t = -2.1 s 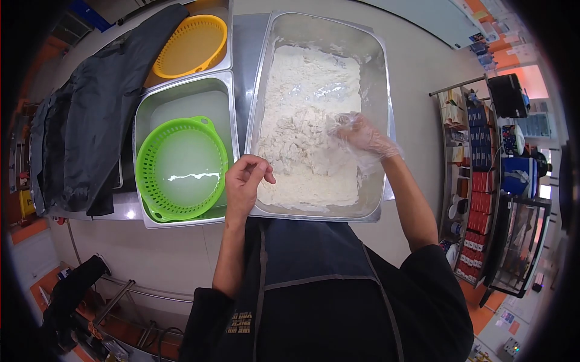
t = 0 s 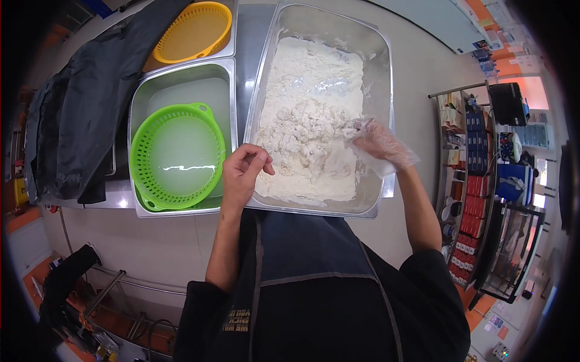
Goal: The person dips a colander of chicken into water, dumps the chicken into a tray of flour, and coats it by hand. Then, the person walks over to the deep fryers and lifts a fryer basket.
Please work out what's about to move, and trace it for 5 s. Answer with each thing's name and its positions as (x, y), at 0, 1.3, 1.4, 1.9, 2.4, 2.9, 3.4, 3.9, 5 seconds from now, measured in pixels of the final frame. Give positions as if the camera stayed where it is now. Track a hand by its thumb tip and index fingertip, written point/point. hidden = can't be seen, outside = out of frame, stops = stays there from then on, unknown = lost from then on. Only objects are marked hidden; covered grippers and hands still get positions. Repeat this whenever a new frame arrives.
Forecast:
right hand: (350, 141)/(351, 131) (326, 160)/(333, 154) (334, 152)/(336, 143) (329, 148)/(342, 145) (329, 147)/(334, 145) (283, 148)/(286, 137) (317, 169)/(324, 163) (327, 146)/(323, 129) (280, 137)/(284, 115)

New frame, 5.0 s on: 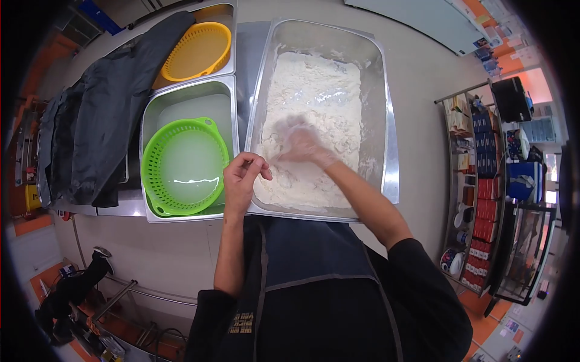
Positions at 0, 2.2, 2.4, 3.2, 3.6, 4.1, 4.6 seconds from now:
flour-coated chicken pieces: (315, 138) (315, 148) (312, 147) (315, 148) (311, 151) (317, 151) hidden
right hand: (281, 147)/(284, 127) (332, 135)/(335, 118) (317, 142)/(317, 123) (335, 127)/(337, 109) (338, 123)/(334, 112) (302, 104)/(295, 106) outside

